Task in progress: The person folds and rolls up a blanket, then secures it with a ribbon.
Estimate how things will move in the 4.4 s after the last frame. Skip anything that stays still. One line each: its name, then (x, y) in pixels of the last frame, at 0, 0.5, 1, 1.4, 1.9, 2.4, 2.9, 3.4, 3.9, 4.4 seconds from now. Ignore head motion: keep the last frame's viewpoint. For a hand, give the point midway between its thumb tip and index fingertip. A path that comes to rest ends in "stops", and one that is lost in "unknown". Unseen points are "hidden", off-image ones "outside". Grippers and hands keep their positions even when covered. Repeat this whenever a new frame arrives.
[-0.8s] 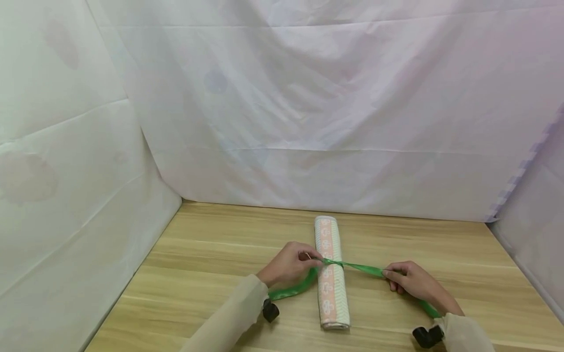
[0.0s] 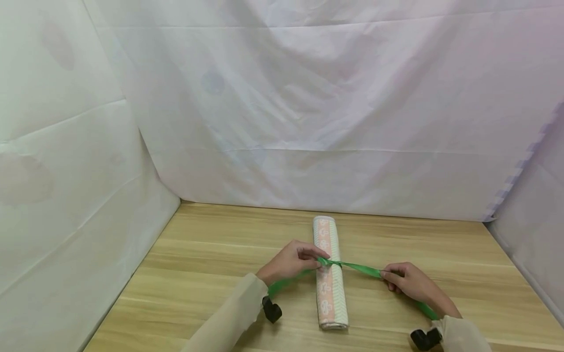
left hand: (326, 265) (330, 268) (328, 263) (327, 257) (326, 257) stops
right hand: (385, 281) (384, 281) (383, 274) (379, 256) (364, 240) (336, 230) (327, 236) (330, 248) (328, 252) unknown

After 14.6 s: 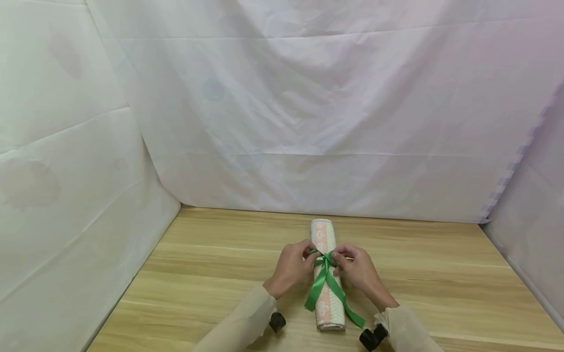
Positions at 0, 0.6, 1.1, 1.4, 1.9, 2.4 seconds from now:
left hand: (320, 257) (318, 256) (310, 256) (307, 259) (305, 261) unknown
right hand: (334, 257) (339, 255) (347, 256) (349, 260) (352, 264) unknown

